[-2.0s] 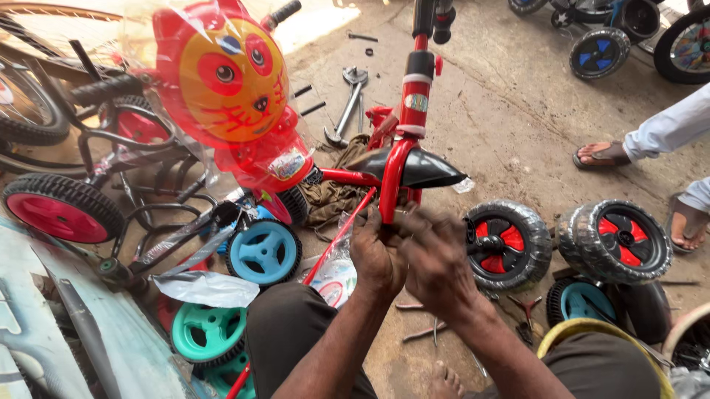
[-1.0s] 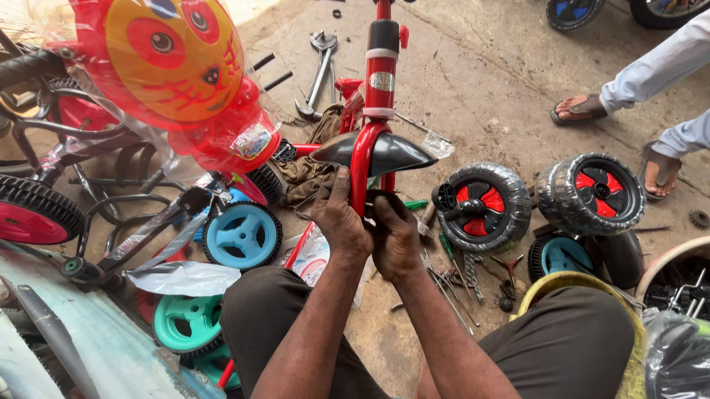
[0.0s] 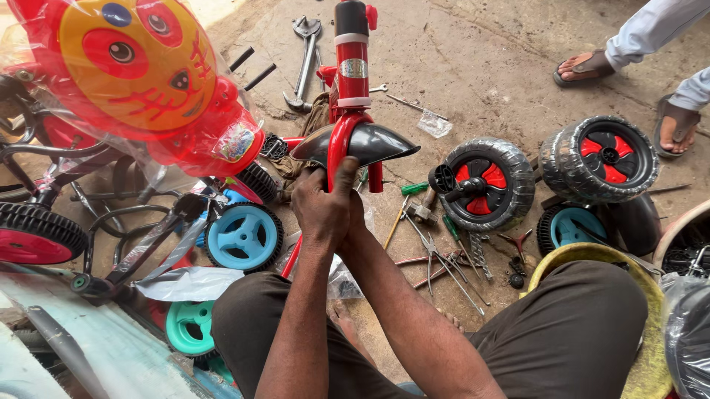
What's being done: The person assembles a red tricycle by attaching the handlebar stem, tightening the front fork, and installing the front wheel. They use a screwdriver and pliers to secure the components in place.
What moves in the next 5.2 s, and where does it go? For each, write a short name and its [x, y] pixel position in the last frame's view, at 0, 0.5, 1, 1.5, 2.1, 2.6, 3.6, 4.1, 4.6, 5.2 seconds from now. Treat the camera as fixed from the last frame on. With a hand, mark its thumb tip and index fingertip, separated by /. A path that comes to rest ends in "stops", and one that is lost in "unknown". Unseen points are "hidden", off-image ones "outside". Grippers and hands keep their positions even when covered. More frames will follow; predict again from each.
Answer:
red tricycle frame with fork and black fender: [351, 116] [342, 103] [335, 98] [326, 89] [330, 91] [330, 120] [337, 121] [336, 119] stops
left hand: [349, 163]/[337, 190] [321, 139]/[337, 165] [270, 145]/[303, 148] [356, 159]/[366, 167] [339, 148]/[366, 147] [366, 164]/[384, 168] [374, 163]/[391, 169] [373, 162]/[389, 165] [376, 163]/[391, 167] [368, 159]/[390, 165]
right hand: [342, 175]/[319, 181] [392, 262]/[389, 260] [390, 198]/[385, 203] [374, 168]/[378, 163] [373, 176]/[372, 158] [380, 221]/[375, 219] [404, 225]/[395, 233] [399, 218]/[390, 221] [384, 209]/[379, 190] [421, 182]/[401, 179]

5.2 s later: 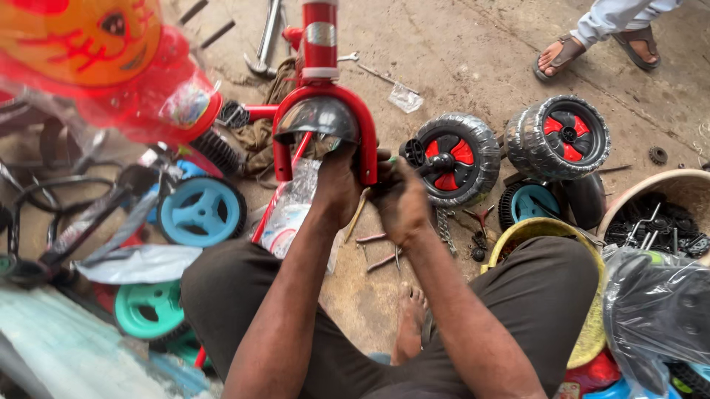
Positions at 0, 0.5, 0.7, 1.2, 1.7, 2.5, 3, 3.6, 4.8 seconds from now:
red tricycle frame with fork and black fender: [321, 89] [316, 85] [321, 84] [321, 71] [326, 55] [334, 41] [324, 46] [316, 33] [352, 66]
black and red front wheel with pedals: [451, 161] [451, 161] [451, 161] [451, 161] [451, 161] [461, 151] [466, 157] [443, 194] [391, 198]
left hand: [351, 137]/[373, 144] [351, 129]/[355, 138] [359, 128]/[361, 142] [298, 139]/[287, 133] [303, 111]/[308, 125] [295, 107]/[318, 113] [290, 114]/[304, 126] [291, 124]/[302, 116] [335, 136]/[339, 136]
right hand: [404, 162]/[384, 159] [371, 158]/[351, 151] [375, 152]/[356, 146] [396, 125]/[368, 138] [361, 195]/[356, 194] [451, 171]/[450, 152] [428, 170]/[440, 152] [463, 181]/[468, 158] [422, 157]/[405, 157]

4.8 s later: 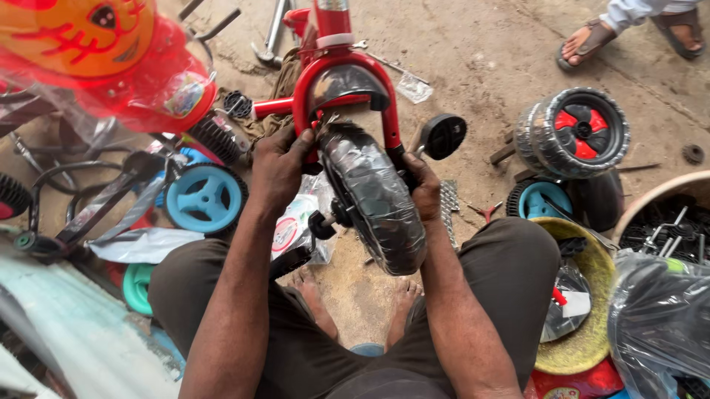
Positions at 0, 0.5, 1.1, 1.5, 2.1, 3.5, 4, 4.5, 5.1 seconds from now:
red tricycle frame with fork and black fender: [336, 58] [337, 60] [322, 44] [321, 57] [211, 42] [209, 161] stops
black and red front wheel with pedals: [373, 199] [345, 211] [364, 202] [375, 211] [370, 214] [389, 200] [400, 191] [401, 186] [381, 188]
left hand: [309, 133]/[317, 133] [306, 129]/[304, 124] [293, 113]/[298, 114] [293, 122]/[287, 114] [119, 101]/[115, 90] [113, 266]/[105, 265] [397, 182]/[364, 155] [392, 190]/[354, 162] [396, 184]/[357, 162]
right hand: [408, 157]/[392, 155] [412, 156]/[392, 162] [421, 167]/[404, 171] [423, 174]/[408, 178] [422, 180]/[409, 185] [417, 191]/[423, 184] [400, 201]/[421, 184] [405, 199]/[422, 185] [416, 191]/[425, 179]

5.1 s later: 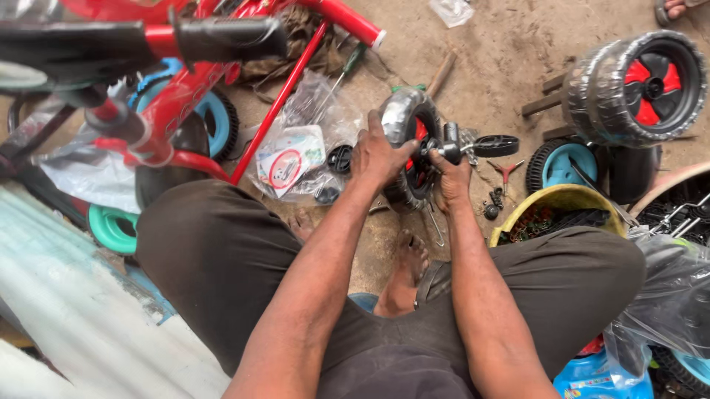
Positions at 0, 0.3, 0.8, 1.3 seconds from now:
black and red front wheel with pedals: [412, 146] [415, 143] [412, 117] [380, 108]
left hand: [415, 141]/[372, 108] [429, 131]/[391, 103] [437, 115]/[402, 82] [405, 93]/[364, 73]
right hand: [431, 151]/[442, 139] [428, 163]/[449, 145] [429, 160]/[446, 140] [442, 176]/[446, 169]

